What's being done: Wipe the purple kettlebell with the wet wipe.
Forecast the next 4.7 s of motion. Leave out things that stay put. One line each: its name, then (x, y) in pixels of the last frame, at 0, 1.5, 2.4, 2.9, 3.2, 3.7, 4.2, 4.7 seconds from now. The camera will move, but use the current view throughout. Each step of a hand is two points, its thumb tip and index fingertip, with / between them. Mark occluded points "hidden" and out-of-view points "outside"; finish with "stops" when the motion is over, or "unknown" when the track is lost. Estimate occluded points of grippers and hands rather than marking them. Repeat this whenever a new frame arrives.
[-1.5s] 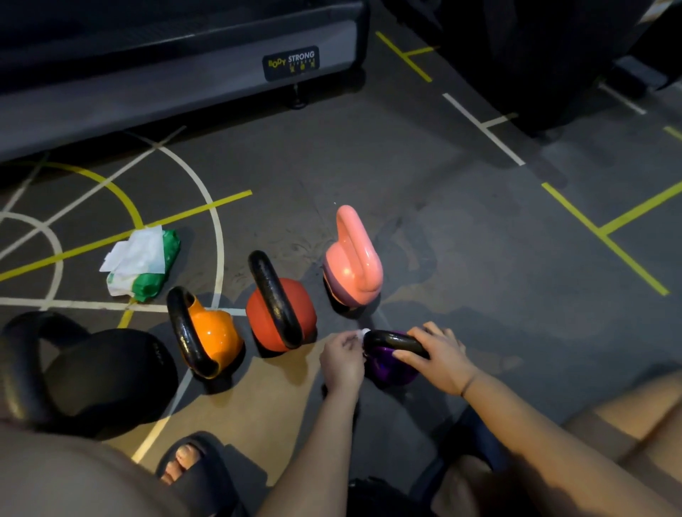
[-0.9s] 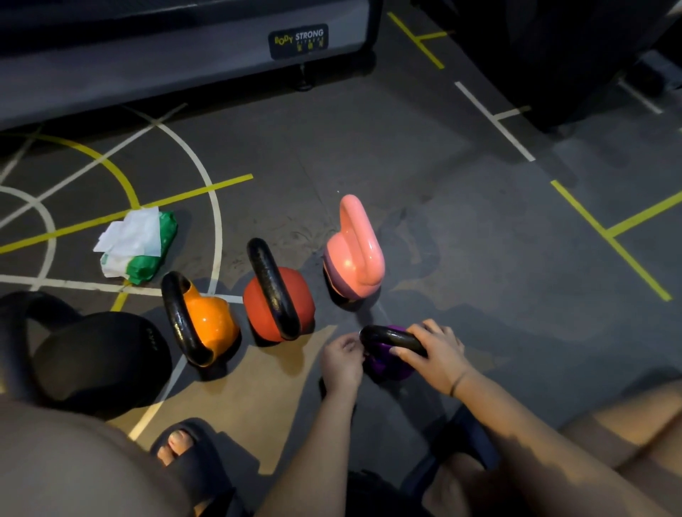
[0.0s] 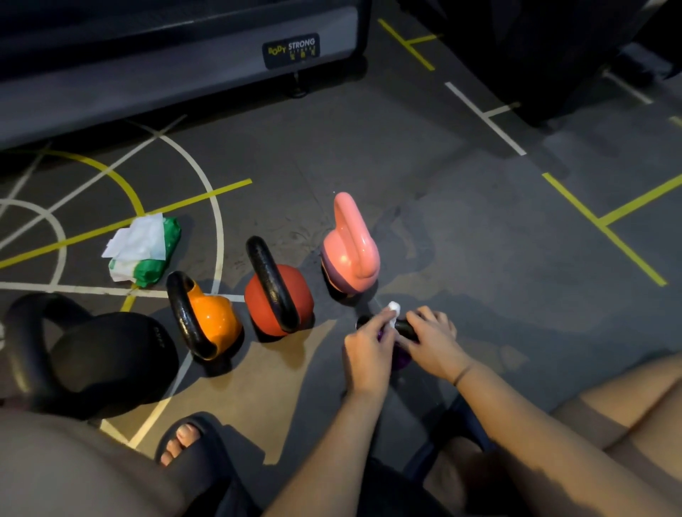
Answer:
purple kettlebell with black handle: (397, 346) (399, 346) (389, 355) (385, 364) (388, 364) (385, 363) stops
white wet wipe: (393, 313) (439, 349) (423, 359) (418, 388) (385, 368) (420, 374) (389, 374) (413, 360)
left hand: (390, 325)/(392, 312) (393, 347)/(392, 330) (407, 354)/(392, 306) (403, 355)/(391, 306) (403, 351)/(391, 304) (401, 349)/(390, 303) stops
right hand: (390, 336)/(401, 326) (433, 354)/(436, 361) (410, 368)/(417, 371) (413, 380)/(403, 383) (415, 366)/(405, 364) (416, 378)/(407, 379) (410, 367)/(398, 367) (408, 364)/(395, 361)

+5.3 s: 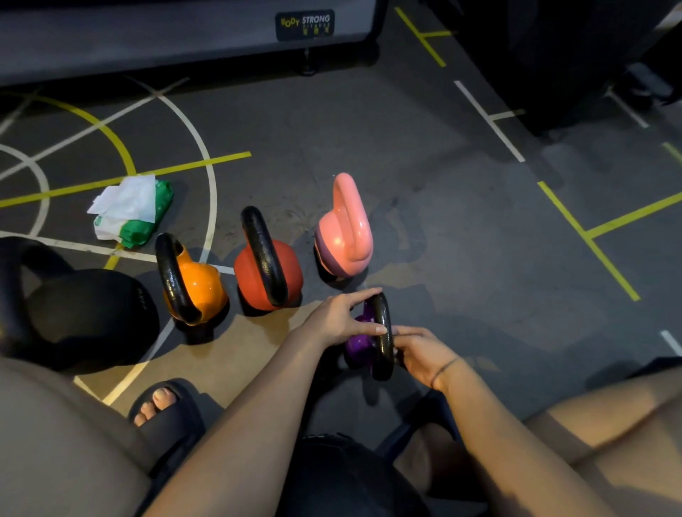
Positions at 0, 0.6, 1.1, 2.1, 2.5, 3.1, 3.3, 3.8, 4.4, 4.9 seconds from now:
purple kettlebell with black handle: (369, 341) (370, 342) (371, 340) (377, 338) (378, 335) (358, 330) (343, 336) (353, 349) (351, 353) (349, 354)
white wet wipe: (395, 348) (398, 357) (397, 344) (375, 319) (393, 311) (405, 306) (370, 326) (355, 363) (353, 359) (356, 369)
left hand: (385, 330)/(380, 286) (386, 335)/(380, 290) (386, 331)/(381, 286) (391, 332)/(366, 324) (408, 343)/(376, 333) (337, 314)/(359, 296) (316, 311)/(335, 303) (344, 329)/(363, 327) (330, 335)/(361, 329) (327, 336)/(360, 326)
right hand: (389, 350)/(374, 343) (402, 326)/(385, 339) (402, 314)/(381, 331) (394, 310)/(388, 314) (386, 311)/(389, 308) (407, 310)/(408, 299) (379, 332)/(366, 322) (384, 354)/(383, 360) (381, 363)/(374, 368) (377, 358)/(379, 361)

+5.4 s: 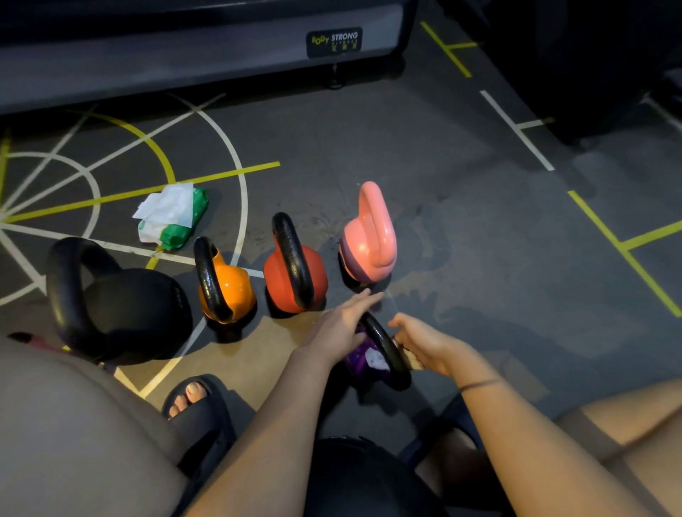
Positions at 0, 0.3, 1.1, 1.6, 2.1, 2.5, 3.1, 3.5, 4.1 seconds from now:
purple kettlebell with black handle: (375, 355) (372, 353) (373, 354) (370, 353) (371, 353) (377, 359) (361, 327) (369, 333) (374, 334)
white wet wipe: (377, 359) (361, 334) (374, 382) (384, 316) (383, 311) (418, 314) (384, 312) (393, 312) (404, 313)
left hand: (355, 338)/(379, 297) (335, 337)/(356, 303) (347, 329)/(371, 298) (338, 326)/(357, 301) (349, 330)/(364, 300) (391, 374)/(380, 341) (364, 310)/(341, 320) (378, 315)/(360, 314) (371, 322)/(360, 314)
right hand: (384, 324)/(387, 353) (377, 308)/(376, 333) (401, 372)/(401, 377) (383, 322)/(370, 314) (380, 307)/(380, 314) (420, 308)/(419, 305) (381, 328)/(375, 302) (373, 328)/(374, 312) (386, 324)/(386, 310)

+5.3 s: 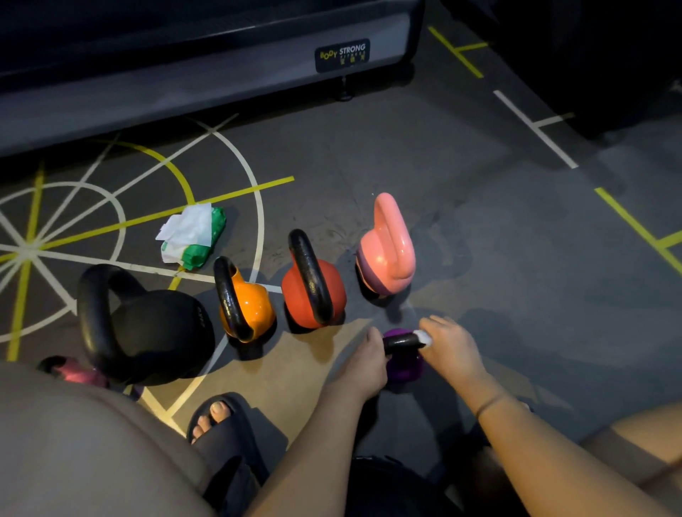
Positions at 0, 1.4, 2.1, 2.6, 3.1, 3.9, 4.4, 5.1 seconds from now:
purple kettlebell with black handle: (402, 357) (396, 358) (402, 361) (420, 352) (421, 350) (404, 351) stops
white wet wipe: (422, 338) (416, 339) (392, 349) (415, 349) (400, 353) (379, 359) (376, 359) (383, 348)
left hand: (385, 357)/(381, 349) (375, 366)/(375, 344) (384, 351)/(366, 312) (435, 349)/(409, 351) (414, 337)/(410, 325) (382, 361)/(375, 337) (386, 363)/(375, 335) (386, 364)/(383, 331)
right hand: (423, 349)/(432, 348) (417, 342)/(424, 345) (435, 365)/(409, 308) (435, 359)/(438, 350) (435, 349)/(441, 338) stops

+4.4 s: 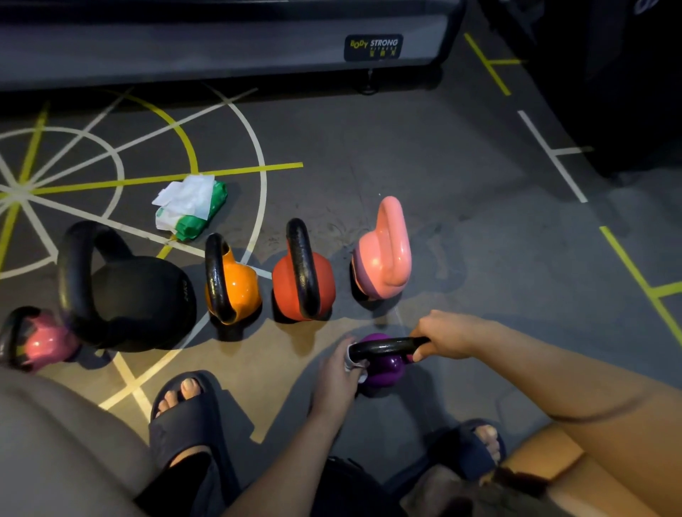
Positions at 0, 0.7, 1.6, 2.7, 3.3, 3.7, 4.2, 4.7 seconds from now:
purple kettlebell with black handle: (383, 359) (387, 360) (389, 362) (377, 365) (452, 345) (485, 261) (447, 250) (443, 251)
white wet wipe: (355, 362) (364, 352) (376, 352) (350, 284) (351, 258) (350, 258) (352, 256) (355, 248)
left hand: (364, 368)/(358, 338) (364, 369)/(366, 335) (385, 361)/(377, 333) (337, 297)/(340, 294) (347, 262)/(343, 254) (350, 261)/(349, 248) (347, 257)/(347, 248) (348, 251)/(346, 240)
right hand: (414, 358)/(420, 351) (415, 358)/(420, 351) (414, 363)/(418, 352) (367, 378)/(383, 366) (439, 332)/(450, 338) (467, 241)/(480, 254) (435, 235)/(445, 250) (438, 230)/(455, 233)

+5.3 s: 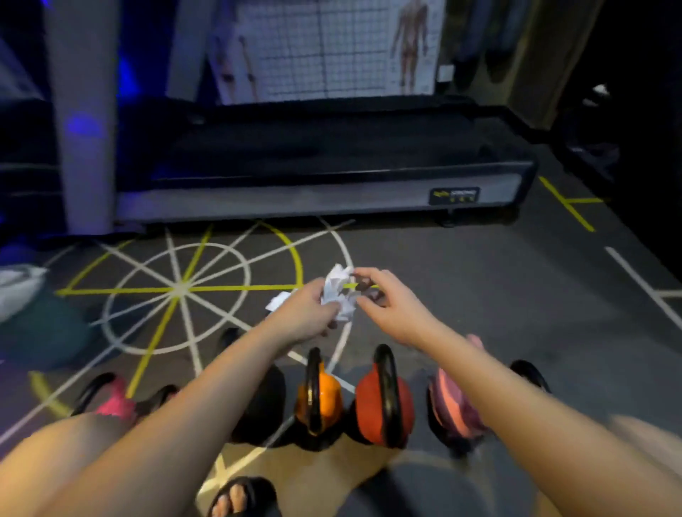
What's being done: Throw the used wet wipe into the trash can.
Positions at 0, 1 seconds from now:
white wet wipe: (339, 291) outside
left hand: (337, 304)/(339, 298) outside
right hand: (360, 299)/(349, 276) outside

